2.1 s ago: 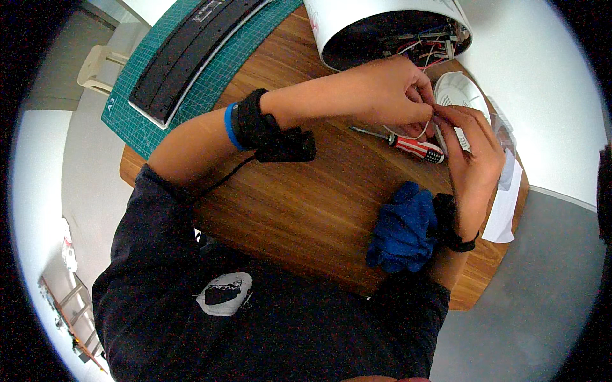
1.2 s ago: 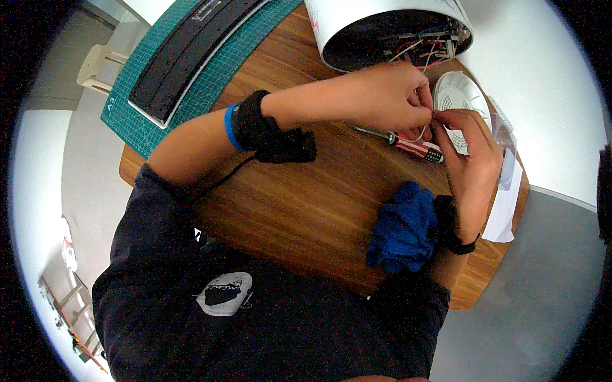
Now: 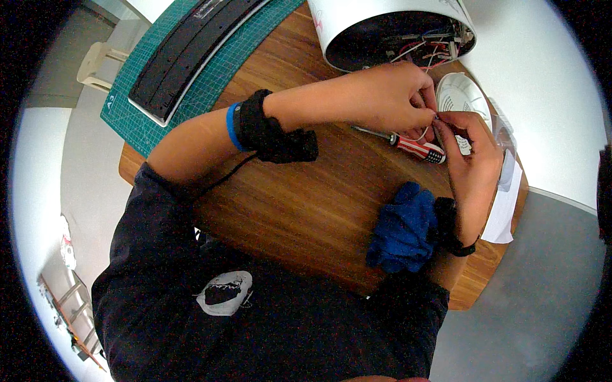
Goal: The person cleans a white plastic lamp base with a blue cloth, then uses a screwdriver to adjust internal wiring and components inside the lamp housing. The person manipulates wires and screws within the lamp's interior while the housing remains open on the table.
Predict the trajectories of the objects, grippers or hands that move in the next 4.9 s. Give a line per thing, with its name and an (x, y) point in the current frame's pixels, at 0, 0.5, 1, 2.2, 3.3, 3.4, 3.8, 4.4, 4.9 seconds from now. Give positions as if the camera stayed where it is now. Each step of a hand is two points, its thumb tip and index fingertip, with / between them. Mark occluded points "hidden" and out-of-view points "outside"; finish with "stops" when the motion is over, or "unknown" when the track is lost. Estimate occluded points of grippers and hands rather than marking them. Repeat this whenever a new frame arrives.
red-and-white flag-pattern screwdriver: (403, 142) (403, 142) (403, 142) (403, 142) (403, 142) (403, 142) (403, 142) (403, 142) (419, 156)
small metal bracket with white wires: (412, 139) (413, 137) (411, 133) (412, 133) (363, 71) (365, 74) (367, 80) (387, 112) (387, 112)
left hand: (431, 123)/(428, 117) (431, 123)/(425, 116) (432, 123)/(429, 116) (431, 127)/(429, 118) (364, 137)/(369, 119) (361, 142)/(369, 125) (360, 148)/(375, 132) (396, 84)/(393, 64) (408, 65)/(413, 42)
right hand: (439, 124)/(446, 118) (437, 124)/(442, 118) (441, 124)/(446, 116) (441, 126)/(445, 118) (417, 161)/(423, 150) (424, 153)/(430, 143) (507, 154)/(509, 148) (425, 169)/(428, 151) (425, 164)/(426, 143)

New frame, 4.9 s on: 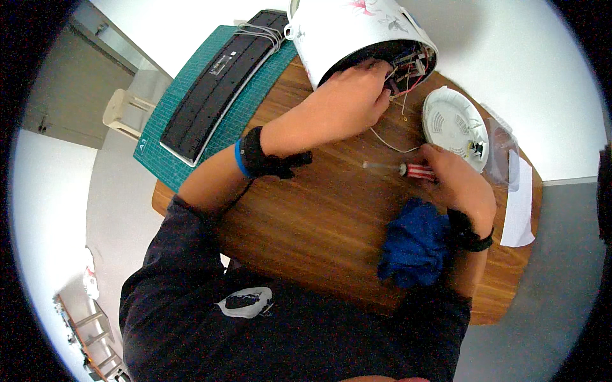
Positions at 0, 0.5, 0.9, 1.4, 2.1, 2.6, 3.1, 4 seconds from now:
red-and-white flag-pattern screwdriver: (411, 170) (429, 127) (424, 114) stops
left hand: (386, 92)/(387, 70) (386, 101)/(384, 79) (398, 112)/(386, 84) (400, 115)/(389, 82) (403, 110)/(391, 84) (407, 111)/(404, 88) (404, 109)/(391, 82) (405, 110)/(391, 76)
right hand: (425, 179)/(422, 159) (433, 147)/(439, 128) (433, 135)/(437, 115) (437, 139)/(439, 116) stops

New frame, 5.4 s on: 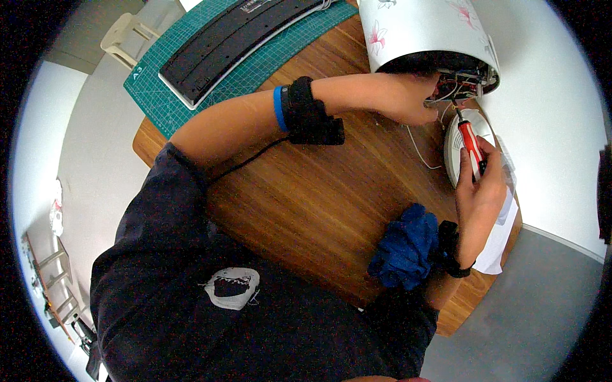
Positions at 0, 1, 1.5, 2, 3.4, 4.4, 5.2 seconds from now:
right hand: (469, 152)/(479, 140) (465, 150)/(472, 138) (466, 151)/(471, 139) (465, 152)/(472, 134) (475, 149)/(482, 126) (475, 154)/(485, 135) (474, 162)/(481, 137)

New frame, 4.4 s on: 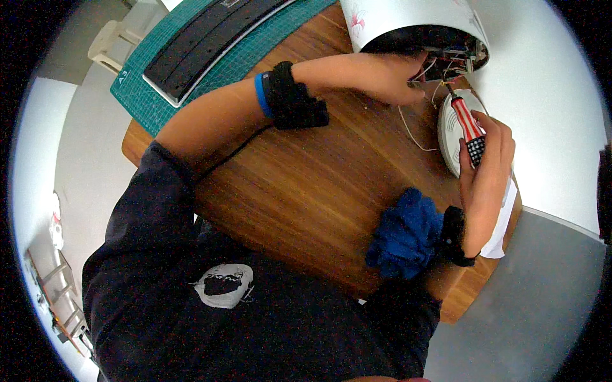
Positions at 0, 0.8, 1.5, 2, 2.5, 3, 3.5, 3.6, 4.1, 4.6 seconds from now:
left hand: (422, 97)/(425, 57) (424, 99)/(427, 59) (424, 95)/(423, 62) (423, 87)/(417, 58) (410, 82)/(413, 68) (402, 86)/(408, 76) (401, 80)/(423, 68) (399, 81)/(416, 69) (395, 82)/(409, 71) (395, 84)/(409, 72)
right hand: (470, 133)/(479, 112) (470, 142)/(475, 115) (464, 158)/(457, 137) (453, 146)/(451, 136) (454, 146)/(454, 129) (453, 148)/(458, 121) (463, 146)/(480, 116) (466, 147)/(480, 117) (453, 156)/(454, 126) (462, 159)/(458, 136)

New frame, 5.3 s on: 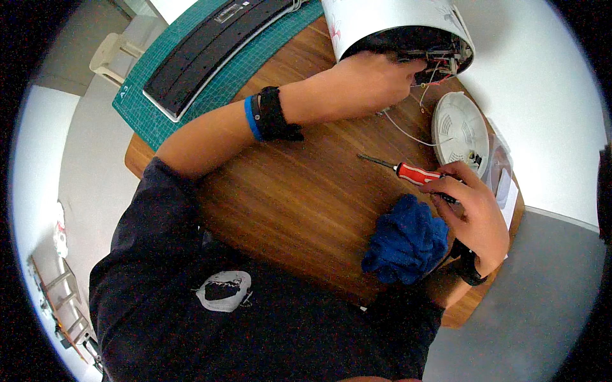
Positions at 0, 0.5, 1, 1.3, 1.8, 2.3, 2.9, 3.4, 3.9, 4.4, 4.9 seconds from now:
red-and-white flag-pattern screwdriver: (407, 173) (394, 164) stops
small metal bracket with white wires: (382, 112) (382, 112) (382, 112) (382, 112) (382, 112) (382, 112) (382, 112) (382, 112) (382, 112) (409, 110) (410, 110)
left hand: (388, 87)/(399, 77) (391, 91)/(393, 85) (393, 91)/(398, 86) (394, 89)/(397, 84) (394, 85)/(399, 78) (389, 87)/(401, 80) (394, 97)/(402, 91) (413, 98)/(424, 89) (404, 107)/(408, 99) (404, 116)/(413, 109) (397, 114)/(406, 108)
right hand: (438, 202)/(433, 185) (421, 187)/(416, 175) (438, 113)/(440, 100) (427, 87)/(430, 79) (423, 81)/(424, 78) (427, 83)/(425, 79) (446, 110)/(445, 104) (440, 121)/(443, 112) (417, 136)/(415, 124) (419, 136)/(421, 122) (489, 142)/(493, 138)

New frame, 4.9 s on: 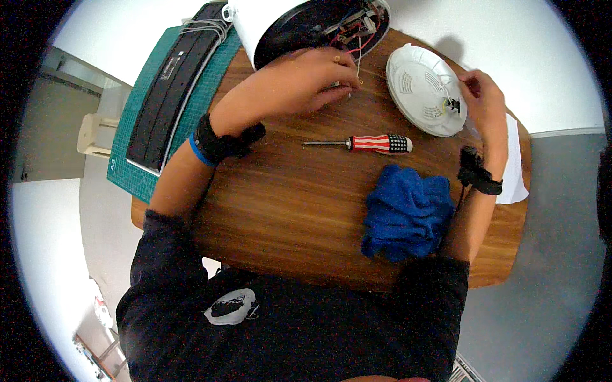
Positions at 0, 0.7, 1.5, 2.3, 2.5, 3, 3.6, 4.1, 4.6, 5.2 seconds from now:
blue cloth: (406, 213) (406, 213) (406, 213) (406, 213) (406, 213) (398, 219) (383, 135) (379, 125) (389, 126) (397, 157)
small metal bracket with white wires: (334, 84) (328, 84) (339, 109) (344, 125) (344, 120) (343, 99) (256, 149) (231, 134) (255, 77) (290, 58)
left hand: (344, 93)/(352, 83) (321, 99)/(339, 67) (324, 131)/(338, 114) (329, 124)/(347, 121) (332, 124)/(346, 119) (337, 118)/(355, 107) (377, 101)/(391, 85) (376, 81)/(397, 57) (383, 71)/(395, 64) (390, 78)/(393, 64)
right hand: (460, 83)/(462, 77) (430, 106)/(430, 97) (394, 161)/(376, 134) (393, 153)/(382, 130) (408, 154)/(405, 121) (411, 226)/(397, 187) (409, 163)/(403, 101) (405, 139)/(398, 89) (404, 145)/(417, 89) (414, 179)/(424, 115)

